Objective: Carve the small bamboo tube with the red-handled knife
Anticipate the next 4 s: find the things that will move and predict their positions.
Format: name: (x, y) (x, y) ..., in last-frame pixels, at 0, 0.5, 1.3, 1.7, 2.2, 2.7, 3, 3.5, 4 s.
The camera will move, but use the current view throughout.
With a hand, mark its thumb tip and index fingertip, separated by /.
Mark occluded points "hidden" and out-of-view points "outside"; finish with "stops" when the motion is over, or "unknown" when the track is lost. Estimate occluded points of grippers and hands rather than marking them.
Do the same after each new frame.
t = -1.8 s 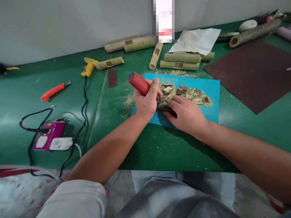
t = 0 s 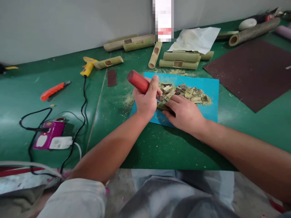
red-handled carving knife: (143, 86) (150, 90) (145, 88) (151, 92) (141, 84) (145, 88) stops
left hand: (159, 73)/(155, 90) (168, 80)/(161, 95) (161, 76)/(157, 93) (167, 88)/(160, 96) (157, 74)/(153, 91) (161, 82)/(158, 96) (164, 79)/(156, 97) (163, 75)/(157, 91) (163, 79)/(158, 95)

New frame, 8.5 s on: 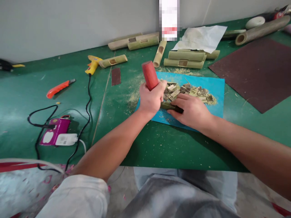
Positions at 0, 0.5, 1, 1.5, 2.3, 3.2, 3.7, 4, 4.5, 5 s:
red-handled carving knife: (153, 82) (153, 85) (149, 81) (155, 84) (154, 85) (137, 98) (144, 103) (148, 105) (150, 101) (144, 85)
small dark green bamboo tube: (172, 107) (172, 108) (172, 108) (172, 108) (172, 108) (171, 101) (174, 102) (174, 102) (175, 102) (170, 103)
left hand: (170, 75)/(160, 95) (168, 75)/(162, 90) (163, 71)/(158, 90) (172, 77)/(165, 93) (170, 77)/(164, 92) (150, 83)/(155, 95) unknown
right hand: (170, 110)/(172, 110) (170, 110)/(172, 110) (170, 110)/(172, 110) (169, 110)/(172, 110) (170, 111)/(172, 110) (174, 105)/(172, 101) (178, 104)/(175, 100) (178, 104)/(175, 100) (181, 105)/(174, 100) (180, 106)/(174, 99)

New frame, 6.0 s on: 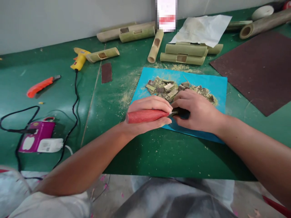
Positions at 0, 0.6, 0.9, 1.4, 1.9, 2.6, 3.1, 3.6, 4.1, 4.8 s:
red-handled carving knife: (152, 116) (153, 116) (144, 113) (135, 109) (151, 113) (140, 113) (149, 110) (150, 111) (142, 108) (142, 108)
small dark green bamboo tube: (175, 113) (176, 112) (171, 112) (168, 113) (173, 111) (169, 112) (173, 111) (174, 111) (169, 112) (168, 112)
left hand: (172, 122)/(171, 115) (174, 118)/(174, 116) (164, 110)/(163, 114) (157, 105)/(157, 109) (170, 115)/(170, 111) (162, 111)/(160, 114) (170, 113)/(170, 110) (170, 113)/(171, 112) (163, 106)/(166, 113) (162, 104)/(164, 108)
right hand: (176, 114)/(172, 113) (171, 115)/(174, 114) (170, 116)/(172, 112) stops

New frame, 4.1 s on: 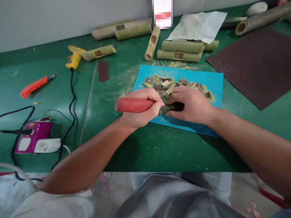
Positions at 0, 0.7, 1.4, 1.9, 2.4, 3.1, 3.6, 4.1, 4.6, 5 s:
red-handled carving knife: (140, 105) (140, 105) (139, 107) (143, 105) (137, 104) (145, 105) (147, 109) (143, 107) (138, 109) (143, 107)
left hand: (161, 102)/(163, 109) (160, 100)/(162, 104) (162, 105)/(160, 111) (165, 104)/(166, 106) (162, 104)/(160, 111) (169, 107)/(167, 107) (165, 106)/(164, 112) (167, 108)/(166, 110) (161, 105)/(158, 113) (168, 110)/(166, 108)

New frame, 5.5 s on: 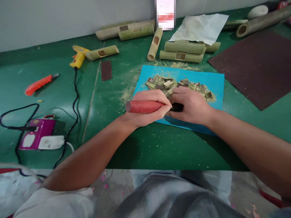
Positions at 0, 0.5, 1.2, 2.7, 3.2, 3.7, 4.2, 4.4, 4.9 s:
red-handled carving knife: (149, 107) (135, 101) (134, 101) (132, 100) (131, 100) (135, 101) (133, 102) (136, 102) (136, 103)
small dark green bamboo tube: (174, 108) (165, 109) stops
left hand: (169, 106)/(170, 110) (155, 98)/(157, 106) (155, 98)/(157, 107) (155, 95)/(157, 106) (153, 95)/(155, 106) (158, 97)/(158, 107) (156, 96)/(157, 106) (158, 98)/(160, 107) (159, 100)/(160, 108)

